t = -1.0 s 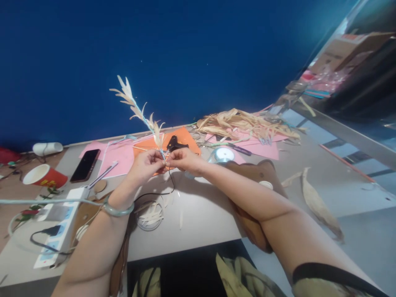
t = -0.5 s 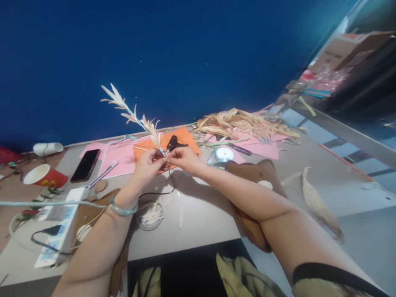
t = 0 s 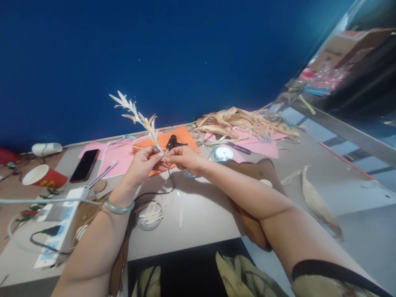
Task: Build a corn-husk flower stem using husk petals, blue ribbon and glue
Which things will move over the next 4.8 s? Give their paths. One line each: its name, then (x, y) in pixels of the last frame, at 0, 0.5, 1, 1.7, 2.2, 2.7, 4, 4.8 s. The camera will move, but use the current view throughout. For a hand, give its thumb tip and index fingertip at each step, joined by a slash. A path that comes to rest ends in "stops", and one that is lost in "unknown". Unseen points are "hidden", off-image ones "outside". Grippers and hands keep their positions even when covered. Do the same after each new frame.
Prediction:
corn-husk flower stem: (140, 120) (122, 105) (150, 101) (144, 97) (140, 109) (127, 113) (140, 114) (136, 113)
light blue ribbon: (187, 173) (167, 158) (188, 175) (189, 176) (189, 174) (169, 158) (187, 171) (181, 161)
left hand: (168, 153)/(162, 156) (165, 154)/(157, 158) (168, 156)/(161, 153) (166, 156)/(158, 154) (168, 155)/(158, 157) (169, 156)/(157, 157) (166, 158)/(161, 158) (159, 155)/(156, 155)
right hand: (163, 160)/(170, 159) (162, 160)/(168, 161) (163, 163)/(169, 163) (164, 163)/(167, 163) (163, 163)/(168, 163) (161, 163)/(169, 164) (163, 160)/(170, 160) (173, 157)/(174, 157)

